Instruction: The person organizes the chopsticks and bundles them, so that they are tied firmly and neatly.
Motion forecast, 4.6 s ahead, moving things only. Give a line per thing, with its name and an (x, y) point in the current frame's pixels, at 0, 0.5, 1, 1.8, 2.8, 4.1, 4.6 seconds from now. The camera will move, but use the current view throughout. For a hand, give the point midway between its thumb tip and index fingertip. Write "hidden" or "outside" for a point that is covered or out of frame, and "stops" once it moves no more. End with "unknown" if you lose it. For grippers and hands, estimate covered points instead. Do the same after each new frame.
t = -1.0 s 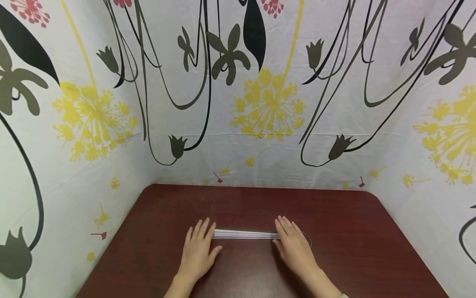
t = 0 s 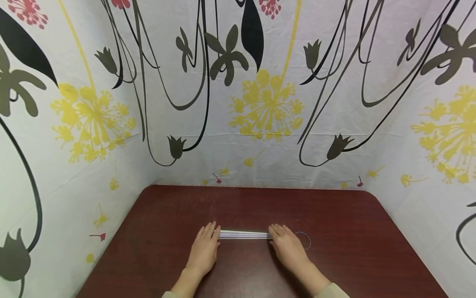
left hand: (224, 235) (222, 236) (224, 235) (225, 234) (225, 237) (228, 244) (228, 249)

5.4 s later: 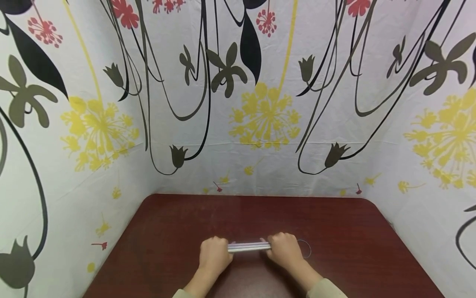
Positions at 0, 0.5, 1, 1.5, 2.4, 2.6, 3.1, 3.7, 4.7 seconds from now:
bundle of pastel chopsticks: (248, 247) (251, 246) (247, 244) (247, 242) (249, 239) (247, 242) (240, 238) (240, 237) (234, 224)
blue rubber band: (303, 248) (303, 248) (303, 248) (303, 248) (303, 248) (301, 248) (298, 246) (286, 230) (265, 232)
left hand: (229, 252) (232, 253) (229, 247) (233, 244) (233, 241) (230, 242) (223, 238) (224, 238) (215, 223)
right hand: (276, 245) (277, 244) (270, 230) (278, 217) (291, 210) (288, 210) (304, 243) (290, 228) (266, 251)

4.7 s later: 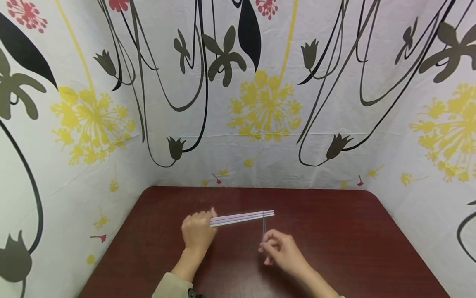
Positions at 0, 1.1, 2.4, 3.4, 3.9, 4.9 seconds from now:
bundle of pastel chopsticks: (233, 219) (237, 230) (232, 218) (236, 225) (239, 227) (240, 226)
right hand: (265, 245) (265, 234) (276, 234) (276, 215) (275, 228) (271, 228)

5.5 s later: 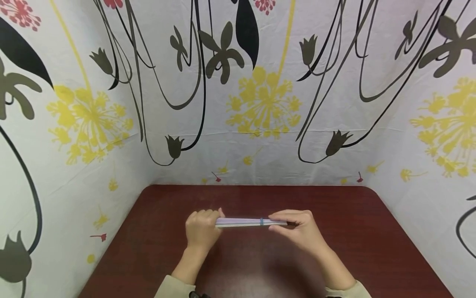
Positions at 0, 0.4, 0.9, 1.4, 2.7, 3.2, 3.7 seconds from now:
blue rubber band: (262, 222) (265, 225) (259, 225) (259, 226) (256, 221) (253, 222) (252, 227)
left hand: (220, 217) (226, 218) (224, 218) (229, 219) (239, 227) (234, 224) (235, 228)
right hand: (274, 224) (266, 229) (269, 228) (259, 231) (275, 223) (276, 223) (275, 228)

